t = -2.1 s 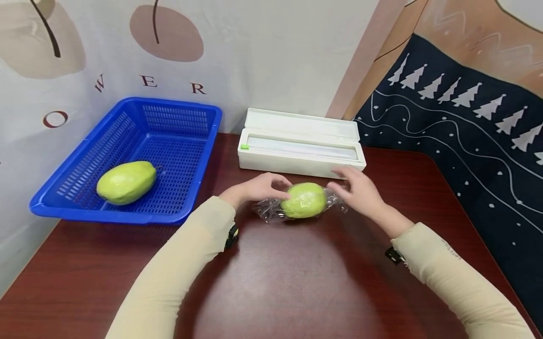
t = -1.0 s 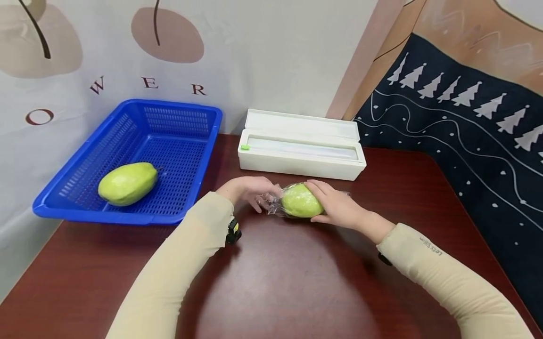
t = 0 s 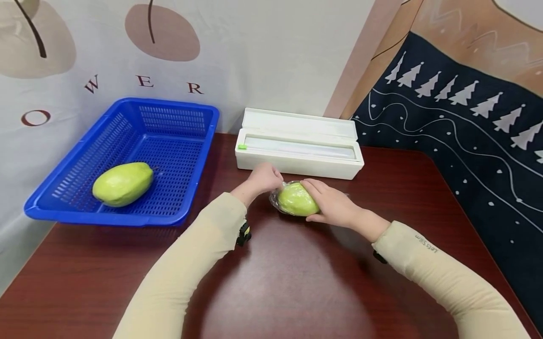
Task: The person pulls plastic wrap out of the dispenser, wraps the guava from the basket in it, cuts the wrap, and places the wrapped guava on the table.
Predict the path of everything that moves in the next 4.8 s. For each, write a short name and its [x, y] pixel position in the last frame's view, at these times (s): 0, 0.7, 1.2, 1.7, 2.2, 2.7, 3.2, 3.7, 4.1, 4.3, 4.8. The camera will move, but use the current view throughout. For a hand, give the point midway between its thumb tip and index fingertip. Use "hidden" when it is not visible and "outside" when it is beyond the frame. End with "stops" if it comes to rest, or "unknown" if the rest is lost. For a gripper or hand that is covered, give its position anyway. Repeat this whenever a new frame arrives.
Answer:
green guava in plastic wrap: [299, 200] [299, 199] [299, 197] [302, 196] [305, 198] [303, 195] [302, 194] [302, 193] [302, 195] [302, 194] [307, 182]
left hand: [272, 188] [276, 185] [282, 193] [286, 196] [287, 195] [286, 191] [291, 191] [291, 188] [291, 192] [291, 187] [295, 179]
right hand: [296, 201] [296, 201] [294, 199] [306, 197] [334, 195] [309, 189] [296, 194] [299, 192] [296, 196] [296, 196] [305, 185]

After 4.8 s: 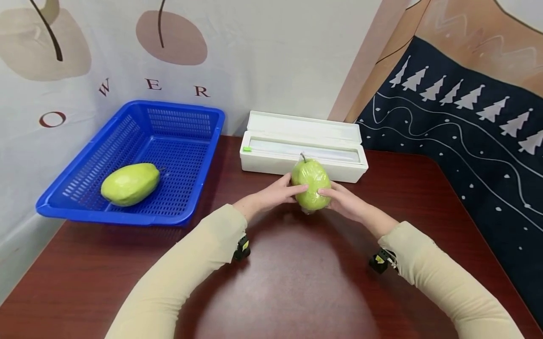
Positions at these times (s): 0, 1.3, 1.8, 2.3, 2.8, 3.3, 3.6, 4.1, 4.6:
green guava in plastic wrap: [311, 185] [350, 161] [384, 150] [406, 151] [397, 159] [396, 163] [392, 168] [382, 175] [382, 175]
left hand: [299, 181] [328, 157] [361, 147] [386, 155] [387, 169] [389, 174] [390, 185] [345, 165] [283, 145]
right hand: [309, 187] [352, 159] [383, 149] [406, 149] [397, 160] [396, 164] [394, 166] [393, 153] [368, 150]

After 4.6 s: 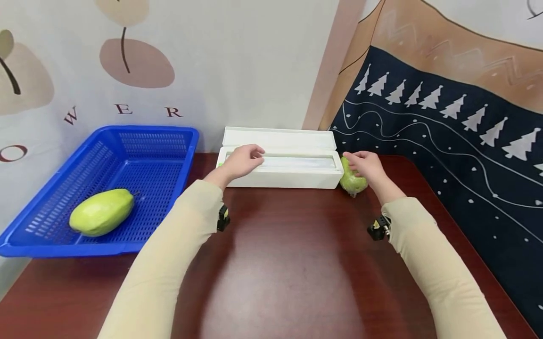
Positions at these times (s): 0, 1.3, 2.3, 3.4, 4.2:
clear plastic wrap sheet: hidden [280, 163] [282, 162] [281, 157] [283, 142]
left hand: [256, 157] [222, 164] [220, 154] [219, 143] [218, 116]
right hand: [340, 155] [326, 163] [326, 160] [327, 151] [342, 126]

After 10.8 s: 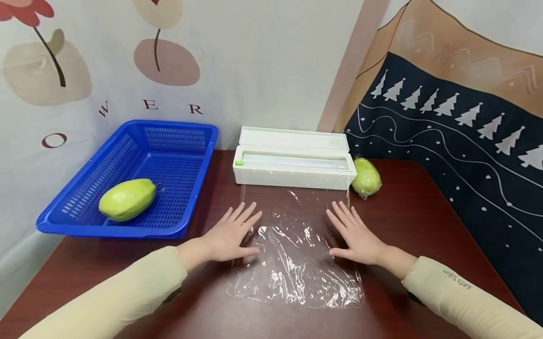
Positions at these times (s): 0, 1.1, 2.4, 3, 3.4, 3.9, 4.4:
green guava: [127, 200] [127, 200] hidden [140, 156] [168, 142] [235, 152] [282, 171]
left hand: [252, 231] [231, 204] unknown
right hand: [320, 231] [324, 250] stops

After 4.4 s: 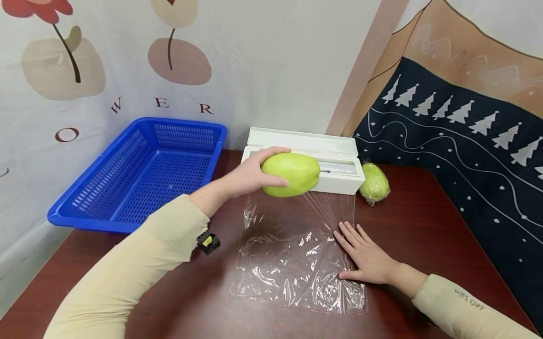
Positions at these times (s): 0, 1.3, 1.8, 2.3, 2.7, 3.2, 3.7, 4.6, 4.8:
green guava: [290, 174] [304, 228] stops
clear plastic wrap sheet: [300, 249] [300, 249] [300, 249] [300, 249] [300, 249] [300, 250] [300, 250] [301, 232] [302, 226]
left hand: [282, 166] [297, 222] [297, 222] [267, 238] [232, 282] [225, 290] [226, 292] [230, 256] [233, 246]
right hand: [328, 255] [329, 254] [335, 252] [345, 263] [352, 302] [353, 296] [357, 285] [366, 266] [368, 260]

